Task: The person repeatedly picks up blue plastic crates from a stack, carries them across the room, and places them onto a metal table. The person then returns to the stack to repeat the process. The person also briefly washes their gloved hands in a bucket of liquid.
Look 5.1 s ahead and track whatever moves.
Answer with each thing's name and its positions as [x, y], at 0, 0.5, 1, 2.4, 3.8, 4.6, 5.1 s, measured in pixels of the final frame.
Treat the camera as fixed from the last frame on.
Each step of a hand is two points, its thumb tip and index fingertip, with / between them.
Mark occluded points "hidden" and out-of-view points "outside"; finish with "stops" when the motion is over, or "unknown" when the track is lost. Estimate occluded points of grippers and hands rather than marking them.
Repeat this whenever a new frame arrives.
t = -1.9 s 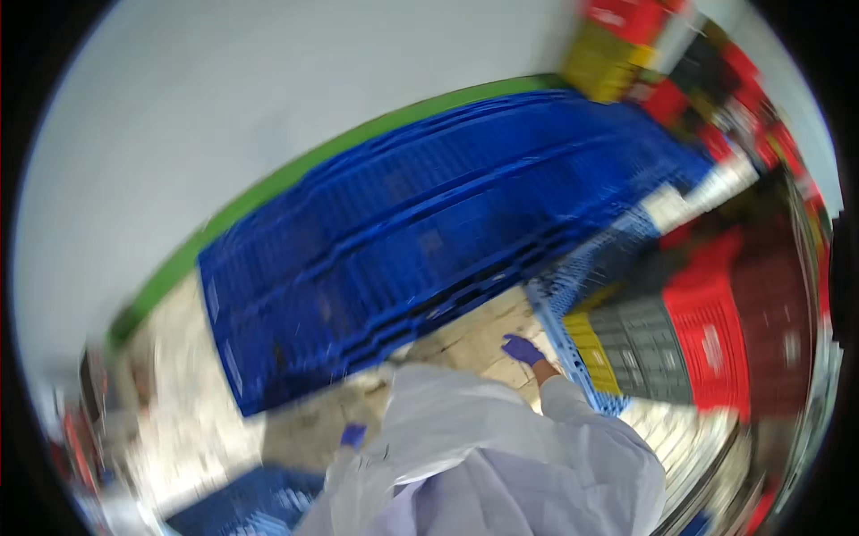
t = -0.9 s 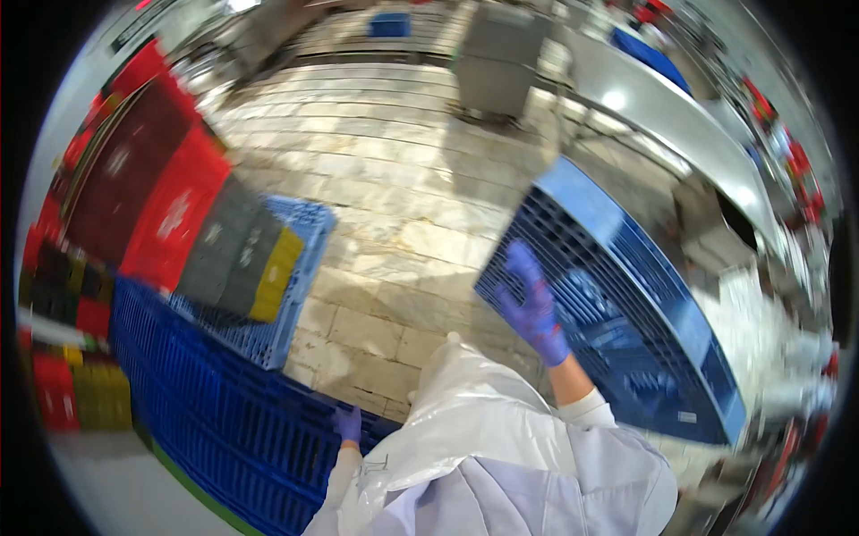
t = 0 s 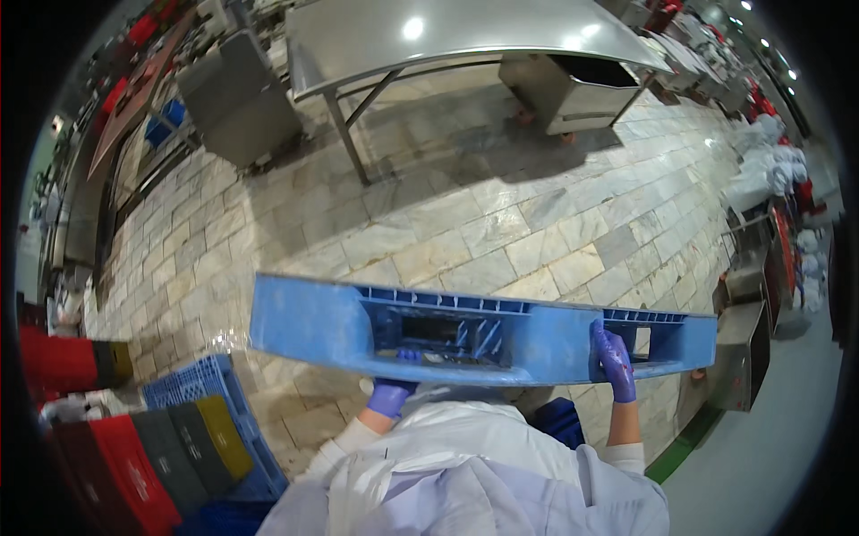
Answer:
light blue plastic pallet: [490, 338] [447, 328] [249, 339] [226, 383] [101, 329] [89, 369] [81, 394]
left hand: [416, 368]/[414, 352] [353, 359]/[352, 348] [195, 366]/[187, 359] [348, 328]/[306, 366] [110, 312]/[109, 319] [83, 357]/[84, 361] [72, 396]/[76, 398]
right hand: [598, 323]/[595, 340] [522, 306]/[535, 336] [235, 344]/[266, 357] [321, 266]/[314, 261] [111, 281]/[110, 279] [80, 333]/[78, 331] [70, 376]/[69, 375]

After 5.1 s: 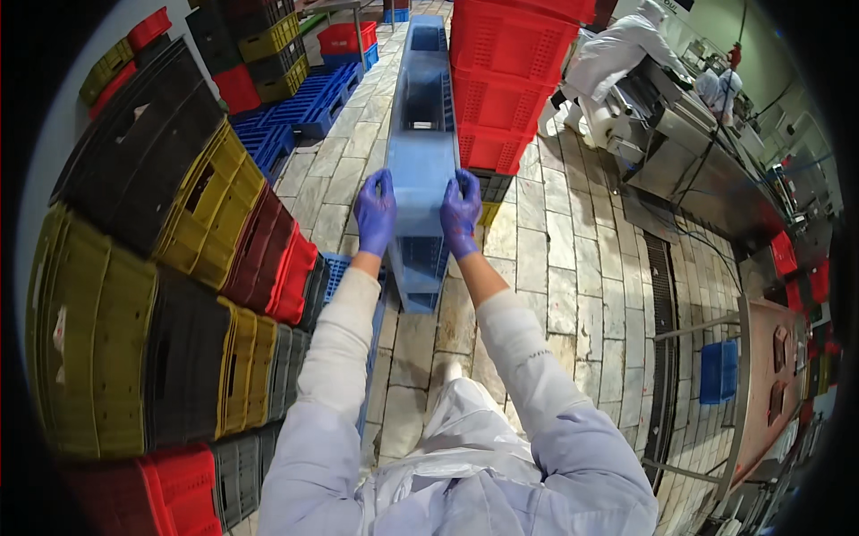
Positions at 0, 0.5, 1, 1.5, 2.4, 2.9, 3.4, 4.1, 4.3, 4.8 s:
light blue plastic pallet: [423, 154] [416, 93] [429, 56] [434, 36] [452, 12] [463, 6] [479, 0] outside outside outside
left hand: [390, 172]/[388, 176] [390, 59]/[387, 62] [398, 20]/[395, 21] [406, 1]/[406, 1] outside outside outside outside stops
right hand: [457, 179]/[464, 170] [429, 65]/[434, 62] [422, 21]/[426, 20] [425, 1]/outside outside outside outside outside stops

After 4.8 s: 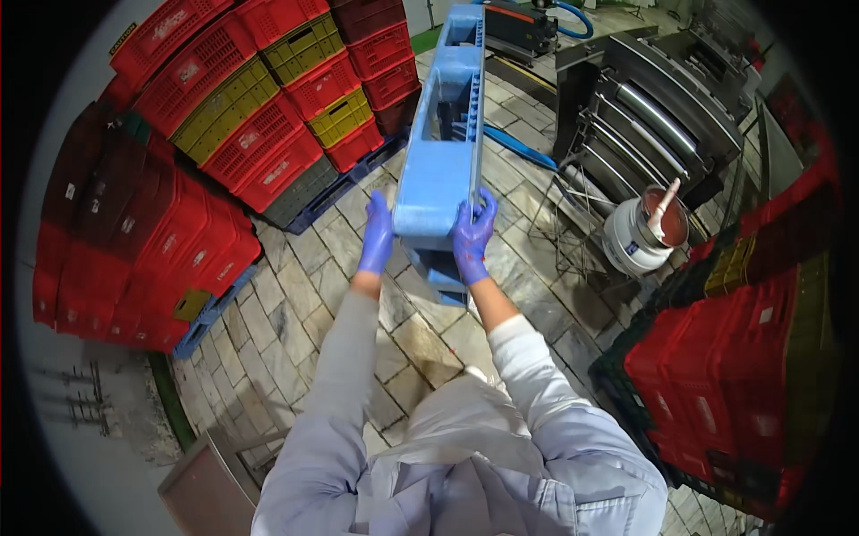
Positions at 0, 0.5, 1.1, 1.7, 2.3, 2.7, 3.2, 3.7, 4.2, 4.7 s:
light blue plastic pallet: [443, 154] [477, 152] [419, 142] [382, 158] [379, 132] [404, 107] stops
left hand: [382, 200]/[386, 207] [391, 218]/[403, 217] [282, 176]/[293, 176] [223, 170]/[233, 170] [320, 148]/[331, 126] [441, 153]/[456, 134] [632, 191]/[647, 187] [662, 216]/[665, 227] [645, 235]/[652, 239] [644, 238]/[643, 243]
right hand: [466, 204]/[481, 191] [453, 210]/[472, 200] [316, 186]/[329, 182] [266, 179]/[277, 156] [422, 226]/[444, 216] [522, 254]/[528, 250] [654, 212]/[658, 216] [662, 216]/[651, 214] [655, 217]/[650, 223] [641, 217]/[639, 216]

